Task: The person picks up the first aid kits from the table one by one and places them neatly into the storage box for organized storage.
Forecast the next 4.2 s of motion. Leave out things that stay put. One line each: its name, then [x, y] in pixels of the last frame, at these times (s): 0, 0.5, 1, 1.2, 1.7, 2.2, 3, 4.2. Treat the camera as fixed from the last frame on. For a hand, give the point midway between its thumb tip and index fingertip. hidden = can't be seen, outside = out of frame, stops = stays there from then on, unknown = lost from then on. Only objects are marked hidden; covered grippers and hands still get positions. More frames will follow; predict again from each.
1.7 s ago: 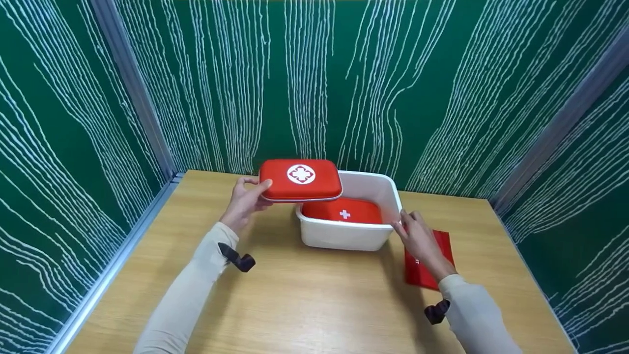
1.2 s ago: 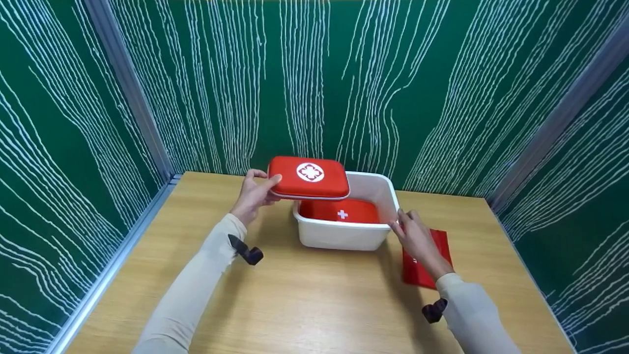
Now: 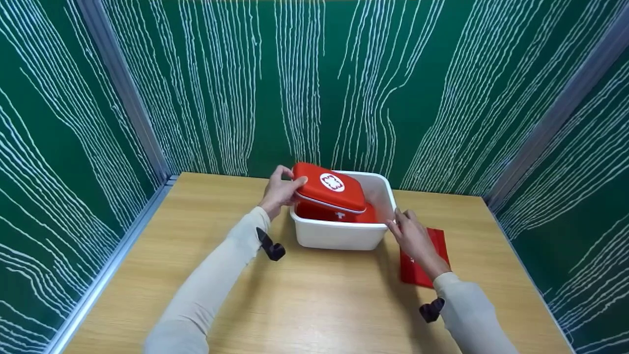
red hard-shell first aid case with round white emblem: [329, 188] [334, 192] [341, 196] [340, 199] [348, 203] [344, 214] stops
left hand: [312, 175] [320, 178] [329, 181] [332, 181] [340, 188] [323, 183] [289, 188] [307, 199]
right hand: [402, 213] [401, 214] [401, 214] [402, 213] [402, 213] [403, 213] [403, 213] [433, 222]

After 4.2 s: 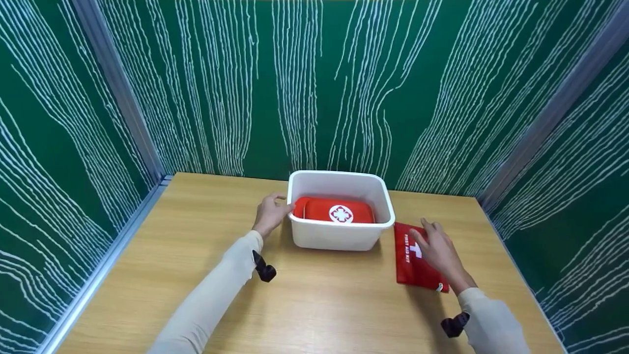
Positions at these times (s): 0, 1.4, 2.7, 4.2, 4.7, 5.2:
flat red first aid kit pouch: [421, 257] [421, 257] [421, 257] [429, 254] [435, 250] [443, 238]
right hand: [428, 223] [459, 270] [452, 281] [471, 265] [480, 257] [490, 249]

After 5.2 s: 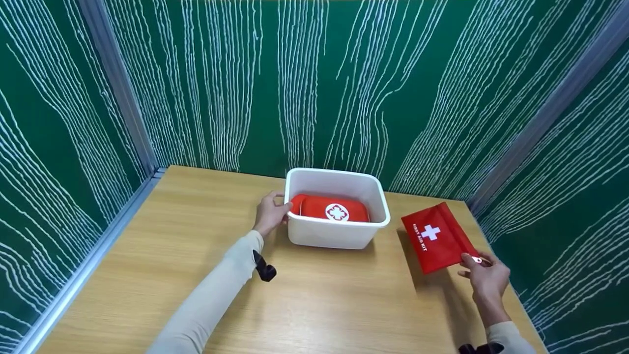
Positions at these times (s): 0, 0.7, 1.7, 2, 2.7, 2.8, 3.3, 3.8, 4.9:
flat red first aid kit pouch: [436, 238] [443, 233] [442, 216] [439, 212] [429, 205] [428, 204] [423, 201] [419, 198] [410, 192]
right hand: [480, 249] [488, 241] [491, 224] [490, 220] [482, 212] [481, 210] [476, 206] [471, 202] [465, 193]

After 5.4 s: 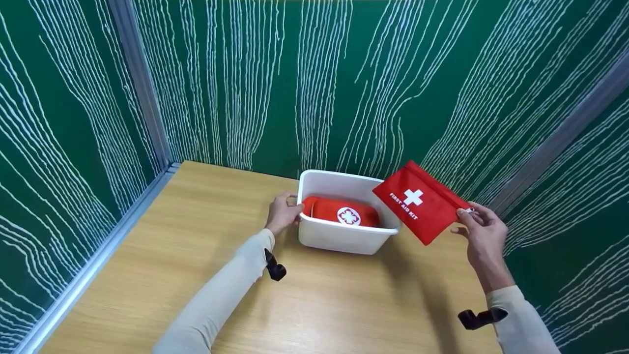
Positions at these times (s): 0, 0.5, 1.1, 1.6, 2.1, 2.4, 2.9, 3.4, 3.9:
flat red first aid kit pouch: [419, 203] [414, 202] [409, 200] [402, 197] [395, 197] [394, 197] [389, 199] [381, 201] [370, 203]
right hand: [475, 203] [470, 199] [465, 195] [459, 190] [456, 189] [453, 189] [445, 189] [437, 188] [424, 186]

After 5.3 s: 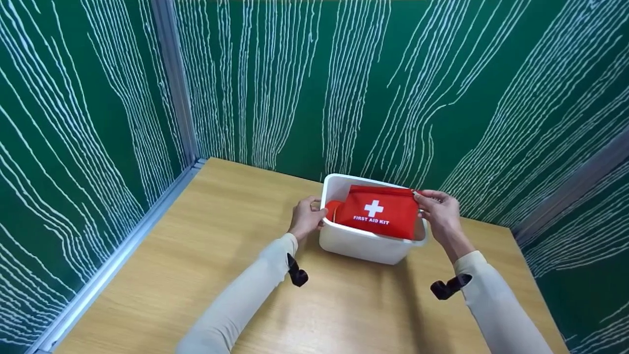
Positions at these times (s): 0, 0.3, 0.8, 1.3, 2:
flat red first aid kit pouch: [378, 211] [376, 212] [376, 213] [377, 214] [366, 215]

